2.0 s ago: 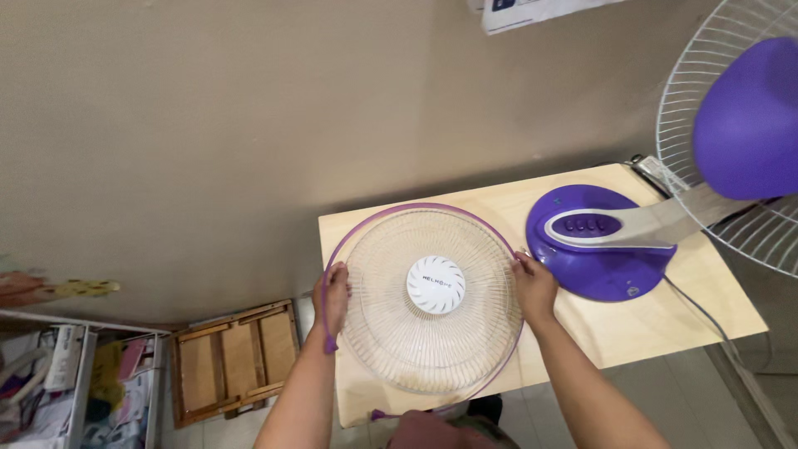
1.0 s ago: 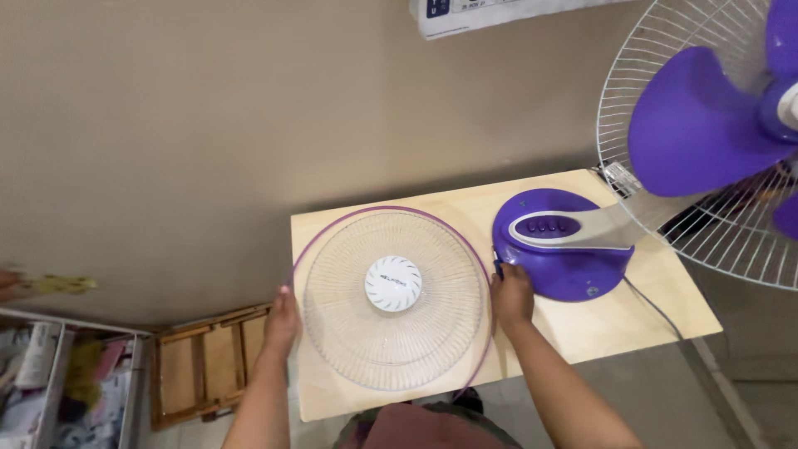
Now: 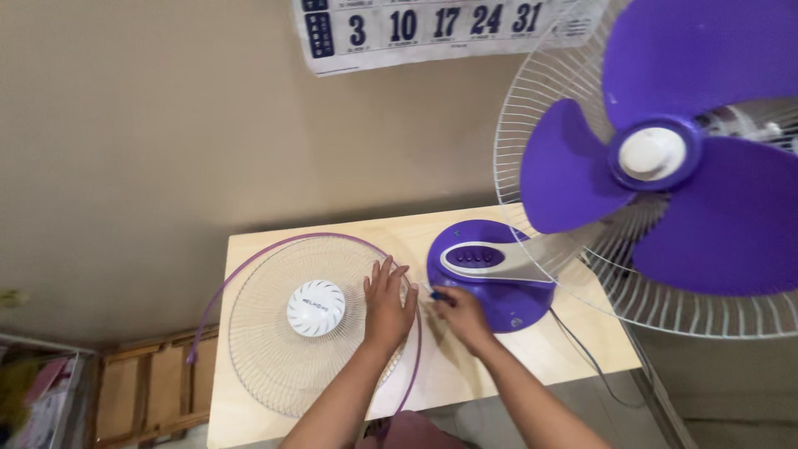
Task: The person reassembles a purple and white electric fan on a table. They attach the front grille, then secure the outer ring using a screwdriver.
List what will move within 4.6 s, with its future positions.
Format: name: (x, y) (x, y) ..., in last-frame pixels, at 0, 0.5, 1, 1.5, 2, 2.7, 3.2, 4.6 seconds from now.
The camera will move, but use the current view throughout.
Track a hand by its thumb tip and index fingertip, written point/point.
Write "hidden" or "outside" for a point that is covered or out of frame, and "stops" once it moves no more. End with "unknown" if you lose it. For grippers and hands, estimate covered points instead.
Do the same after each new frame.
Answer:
purple and white electric fan: (596, 222) (596, 222) (596, 222) (596, 222) (594, 218) (639, 213) (709, 240) (626, 219)
small blue screwdriver: (440, 297) (427, 297) (429, 292) (509, 249) hidden hidden hidden hidden
left hand: (414, 288)/(405, 268) (348, 312)/(344, 298) (421, 257)/(436, 262) (497, 231)/(505, 240) (484, 183)/(497, 187) (529, 166)/(538, 173) (619, 168)/(615, 177) (517, 183)/(523, 195)
right hand: (437, 303)/(434, 288) (424, 299)/(421, 287) (496, 274)/(507, 271) (559, 233)/(613, 228) outside outside outside outside

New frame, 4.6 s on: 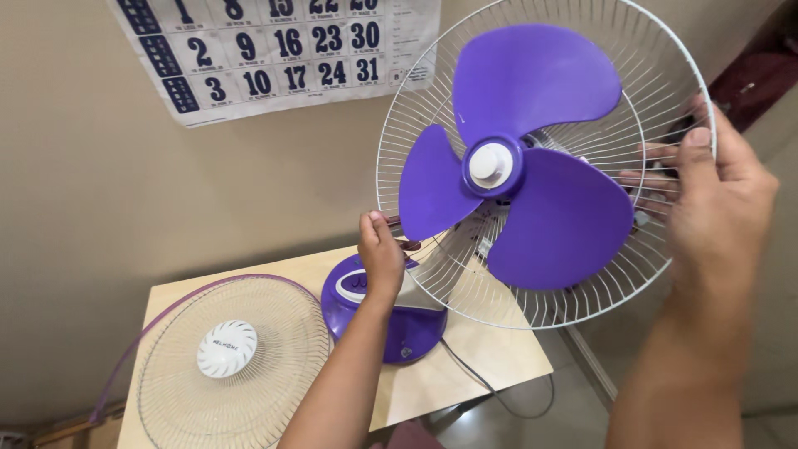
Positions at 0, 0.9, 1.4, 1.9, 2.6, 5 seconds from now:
purple and white electric fan: (471, 231) (458, 231) (450, 227) (458, 230) (464, 231) (461, 224)
left hand: (375, 213)/(388, 223) (366, 215)/(374, 219) (362, 216)/(368, 220) (367, 214)/(375, 219) (369, 217)/(378, 222) (192, 385)/(195, 386)
right hand: (698, 128)/(696, 99) (721, 201)/(675, 102) (524, 176)/(509, 169) (527, 187)/(519, 174) (659, 188)/(683, 134) (624, 210)/(597, 191)

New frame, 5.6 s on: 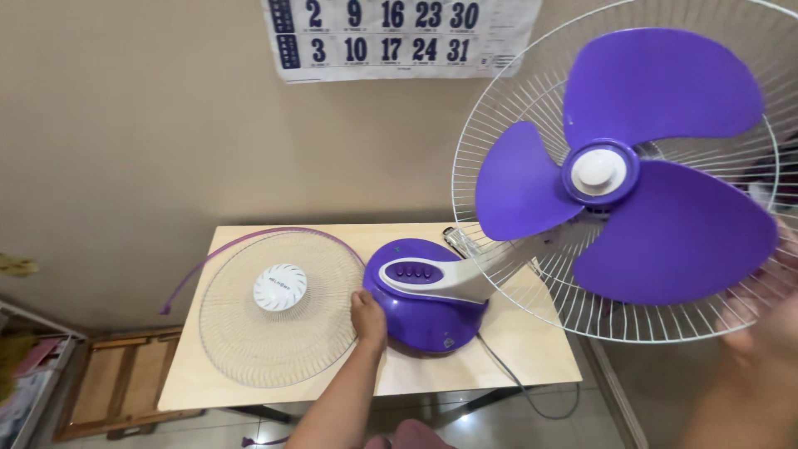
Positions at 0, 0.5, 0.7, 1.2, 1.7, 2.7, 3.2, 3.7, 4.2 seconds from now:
purple and white electric fan: (549, 237) (553, 256) (536, 260) (508, 288) (509, 291) (502, 268) (502, 259) (508, 262) (504, 267)
left hand: (362, 289)/(369, 292) (296, 268)/(314, 278) (284, 275)/(302, 285) (304, 278)/(316, 291) (327, 276)/(331, 286) (378, 336)/(380, 338) (377, 322)/(381, 325) (382, 311)/(377, 316) (399, 324)/(393, 329)
right hand: (783, 251)/(749, 225) (797, 314)/(772, 286) (766, 314)/(765, 288) (672, 343)/(673, 324) (655, 339)/(651, 323) (609, 268)/(607, 252) (610, 257)/(609, 242) (623, 256)/(601, 249) (610, 272)/(585, 268)

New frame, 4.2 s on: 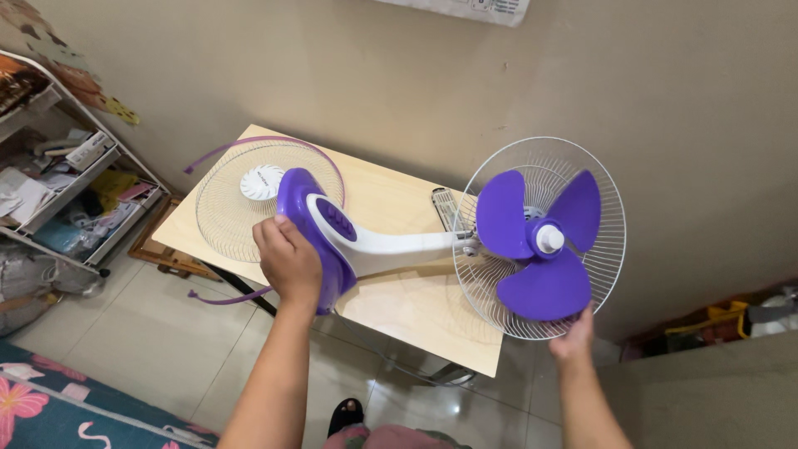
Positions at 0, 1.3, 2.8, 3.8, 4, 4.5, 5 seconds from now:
white wire front fan grille: (259, 193) (259, 193) (275, 202) (284, 208) (287, 206) (275, 199) (197, 134)
purple plastic outer ring strip: (339, 173) (339, 173) (352, 202) (243, 196) (242, 196) (232, 194) (145, 147)
purple and white electric fan: (461, 242) (440, 275) stops
left hand: (282, 218)/(288, 227) (355, 288)/(352, 287) (194, 223)/(209, 230) (233, 212)/(239, 221) (231, 208)/(238, 217) (224, 208)/(229, 214) (132, 160)/(128, 156)
right hand: (591, 300)/(569, 288) (570, 347)/(544, 332) (348, 201)/(367, 198) (329, 189)/(348, 196) (332, 195)/(353, 198) (325, 170)/(341, 171) (268, 103)/(280, 104)

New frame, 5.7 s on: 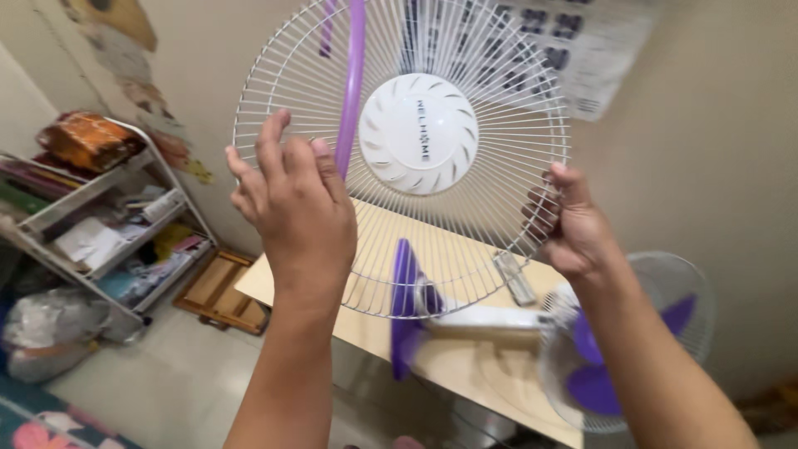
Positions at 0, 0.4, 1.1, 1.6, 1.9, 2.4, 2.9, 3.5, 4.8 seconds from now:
white wire front fan grille: (409, 143) (586, 236) (687, 373) (607, 345) (612, 360) (595, 358) (598, 357) (600, 357) (552, 366)
purple plastic outer ring strip: (345, 137) (552, 238) (731, 361) (668, 367) (653, 337) (520, 315) (493, 319) (480, 310) (445, 266)
purple and white electric fan: (542, 322) (542, 322) (542, 322) (547, 332) (540, 325) (517, 324) (531, 326) (525, 320) (473, 275)
left hand: (325, 149)/(315, 156) (533, 255)/(503, 253) (695, 378)/(670, 367) (647, 386)/(640, 369) (643, 350)/(627, 345) (533, 317)/(517, 328) (507, 337)/(483, 322) (473, 333)/(472, 316) (435, 284)/(435, 266)
right hand: (555, 167)/(555, 185) (748, 279)/(732, 298) outside/(711, 432) (693, 424)/(654, 400) (701, 411)/(663, 393) (708, 388)/(655, 378) (704, 376)/(659, 367) (715, 390)/(669, 381) (651, 446)/(624, 423)

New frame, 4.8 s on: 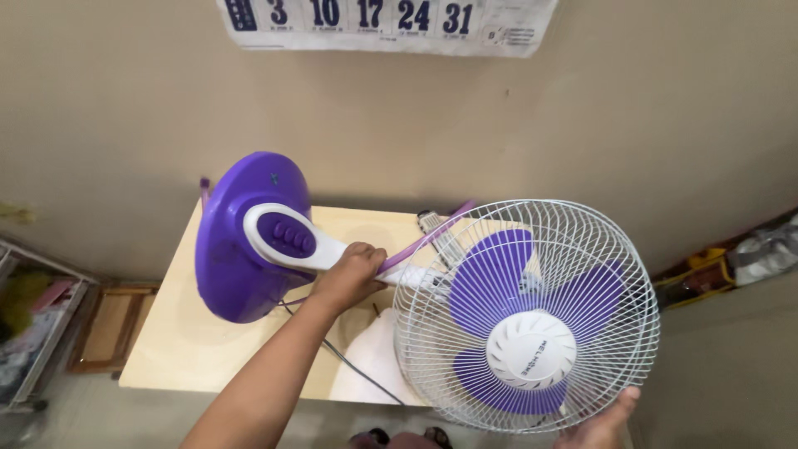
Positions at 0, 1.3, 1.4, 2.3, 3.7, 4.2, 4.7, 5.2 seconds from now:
white wire front fan grille: (526, 332) (479, 263) (473, 262) (467, 265) (472, 261) (457, 256) stops
purple plastic outer ring strip: (391, 262) (367, 232) (363, 233) (355, 235) (347, 240) (321, 221) (323, 242) (313, 258)
purple and white electric fan: (430, 282) (402, 238) (399, 239) (392, 243) (388, 239) (370, 237) stops
left hand: (385, 286)/(380, 266) (364, 258)/(359, 241) (362, 258)/(357, 242) (350, 259)/(342, 229) (346, 247)/(334, 245) (329, 219)/(314, 226) (333, 244)/(318, 241) (288, 243)/(273, 237)
right hand: (638, 395)/(602, 368) (569, 284)/(543, 276) (563, 280)/(538, 274) (554, 285)/(531, 279) (553, 271)/(535, 265) (526, 275)/(554, 271) (331, 237)/(326, 230) (338, 216)/(332, 230)

